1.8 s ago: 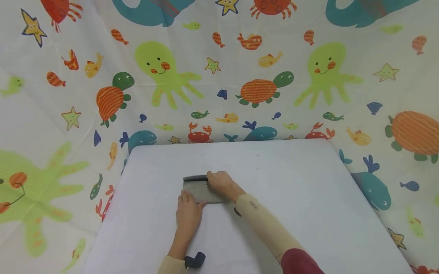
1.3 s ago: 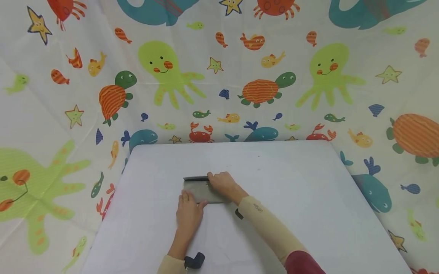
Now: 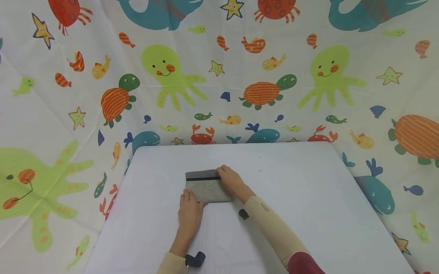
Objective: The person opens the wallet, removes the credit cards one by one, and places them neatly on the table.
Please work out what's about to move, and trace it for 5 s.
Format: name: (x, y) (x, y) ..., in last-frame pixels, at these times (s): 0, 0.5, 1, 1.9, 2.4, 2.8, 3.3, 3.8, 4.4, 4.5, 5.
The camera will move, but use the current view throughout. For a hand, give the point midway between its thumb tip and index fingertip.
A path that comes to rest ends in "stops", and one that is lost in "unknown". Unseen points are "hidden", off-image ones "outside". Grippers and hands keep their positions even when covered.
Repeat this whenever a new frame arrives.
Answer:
gray folding wallet: (209, 188) (209, 187) (209, 187) (210, 187) (209, 189) (209, 189) (210, 194) stops
left hand: (194, 197) (194, 197) (192, 195) (195, 180) (189, 189) (182, 201) (184, 215) (187, 221) (191, 219) stops
right hand: (215, 174) (221, 173) (224, 174) stops

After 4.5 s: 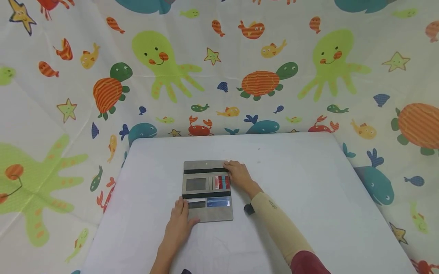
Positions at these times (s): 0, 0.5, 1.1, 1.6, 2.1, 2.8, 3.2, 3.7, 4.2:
right hand: (221, 167) (222, 169) (221, 171) (220, 175) (222, 190) (220, 204) stops

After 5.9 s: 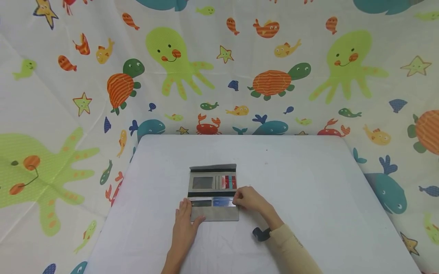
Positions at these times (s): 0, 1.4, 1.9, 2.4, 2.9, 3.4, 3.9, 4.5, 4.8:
dark blue credit card: (224, 202) (225, 201) (225, 200) (225, 200) (225, 199) (225, 198) (227, 192) (229, 188) (230, 186)
right hand: (231, 204) (232, 201) (231, 201) (231, 200) (231, 197) (230, 195) (231, 190) (234, 184) (236, 184)

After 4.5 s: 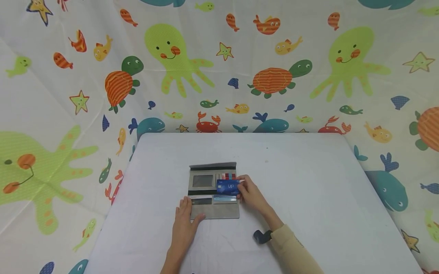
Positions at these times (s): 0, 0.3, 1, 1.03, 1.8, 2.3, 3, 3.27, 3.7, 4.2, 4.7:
dark blue credit card: (228, 187) (230, 185) (239, 180) (240, 180) (249, 158) (247, 155) (246, 151) stops
right hand: (234, 183) (235, 183) (245, 177) (246, 177) (255, 160) (251, 156) (251, 152) (251, 152) (252, 153) (251, 152) (250, 158)

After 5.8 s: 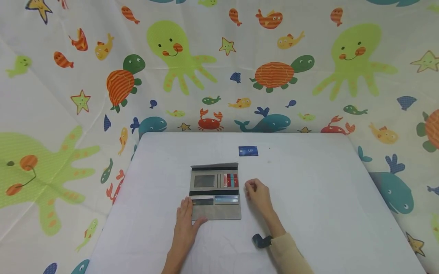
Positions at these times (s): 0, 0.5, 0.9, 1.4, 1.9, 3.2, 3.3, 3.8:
gray folding wallet: (215, 190) (215, 190) (215, 190) (219, 187) hidden (219, 187) (219, 187) (221, 184)
right hand: (242, 185) (233, 198) (232, 201) (236, 197) (236, 197) (237, 196) (237, 196) (238, 191)

